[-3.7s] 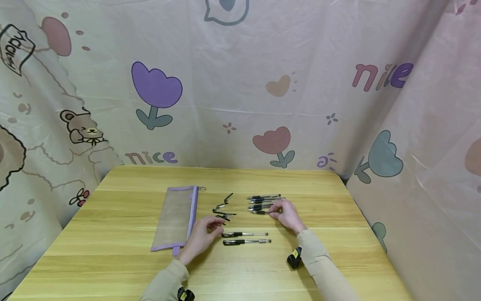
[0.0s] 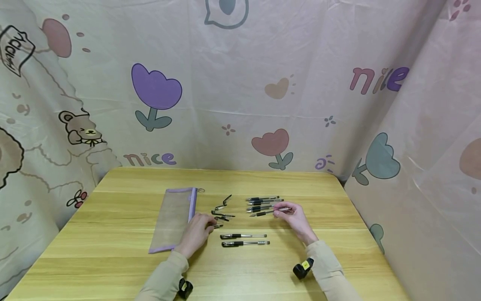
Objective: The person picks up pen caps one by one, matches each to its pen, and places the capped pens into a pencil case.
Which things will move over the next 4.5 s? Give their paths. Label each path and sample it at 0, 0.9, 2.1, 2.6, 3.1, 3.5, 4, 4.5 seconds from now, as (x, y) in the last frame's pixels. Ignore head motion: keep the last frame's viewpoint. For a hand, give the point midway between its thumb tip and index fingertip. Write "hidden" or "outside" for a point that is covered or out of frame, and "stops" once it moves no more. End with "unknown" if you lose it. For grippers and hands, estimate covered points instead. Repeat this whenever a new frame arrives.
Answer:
clear gel pen with black grip: (270, 212) (266, 212) (257, 216) stops
clear pen cap with black clip: (216, 227) (223, 222) (229, 222) stops
left hand: (209, 229) (217, 225) (224, 224) (224, 224) (225, 224) stops
right hand: (270, 211) (266, 212) (258, 217) (257, 217) (256, 217) (258, 216) (257, 216) (254, 219)

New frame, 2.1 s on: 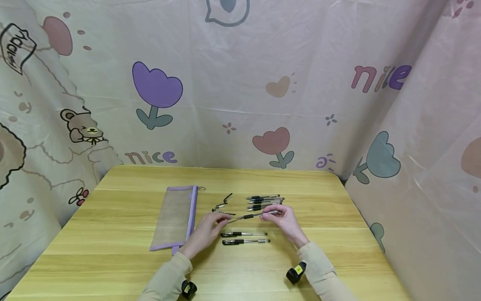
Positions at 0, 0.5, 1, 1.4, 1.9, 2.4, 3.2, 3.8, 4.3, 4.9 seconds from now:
clear gel pen with black grip: (258, 215) (257, 215) (256, 215) (257, 213) (256, 215) (254, 216) (254, 218) (253, 218) (248, 219) (247, 222)
right hand: (259, 215) (258, 215) (257, 215) (258, 214) (257, 215) (254, 217) (253, 220) (252, 220) (258, 221) (258, 227)

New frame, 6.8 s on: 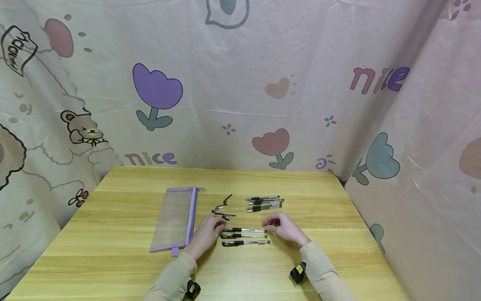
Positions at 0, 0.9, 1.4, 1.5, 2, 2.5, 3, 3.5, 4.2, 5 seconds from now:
left hand: (220, 228) (219, 221) (219, 222) (218, 222) (218, 221) (217, 221) stops
right hand: (260, 229) (265, 208) (265, 208) (265, 208) (265, 209) (265, 210) (265, 211) stops

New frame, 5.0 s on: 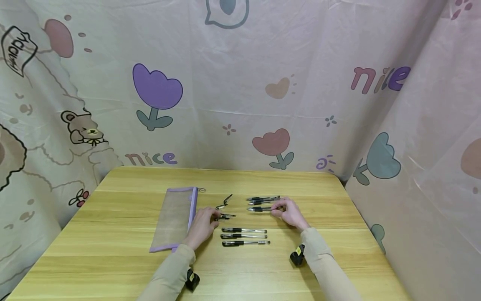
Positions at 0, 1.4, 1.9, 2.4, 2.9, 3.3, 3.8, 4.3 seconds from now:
clear gel pen with black grip: (267, 209) (262, 208) (258, 211) (257, 212) (257, 213) (257, 212) (254, 213) (252, 214)
left hand: (214, 223) (217, 214) (222, 217) stops
right hand: (267, 213) (261, 212) (259, 214) (257, 215) (257, 215) (257, 215) (254, 217) (251, 218)

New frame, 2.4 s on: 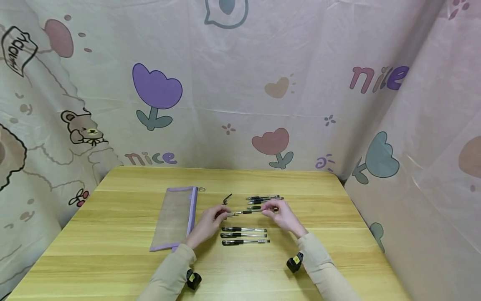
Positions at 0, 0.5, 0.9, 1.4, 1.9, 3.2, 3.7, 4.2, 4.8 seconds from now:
clear gel pen with black grip: (257, 211) (256, 212) (256, 212) (253, 212) (251, 213) (246, 214) (246, 217) (246, 222) (245, 224)
clear pen cap with black clip: (232, 214) (232, 215) (232, 215) (232, 215) (231, 215) (227, 215) (229, 217) (229, 222) (227, 224)
right hand: (257, 214) (257, 215) (257, 215) (253, 216) (251, 217) (249, 216) (255, 220) (256, 228) (259, 218)

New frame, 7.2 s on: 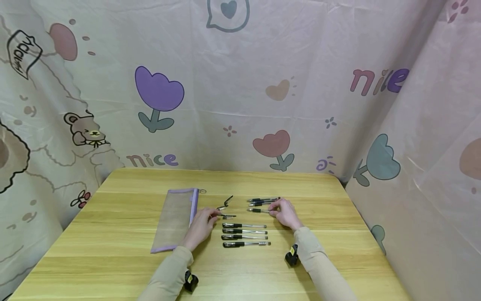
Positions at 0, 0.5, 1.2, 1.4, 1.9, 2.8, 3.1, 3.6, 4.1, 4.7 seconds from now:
left hand: (214, 219) (214, 218) (216, 218) (217, 218) (221, 218) (224, 219) (222, 218) (222, 218) (218, 214) (218, 209)

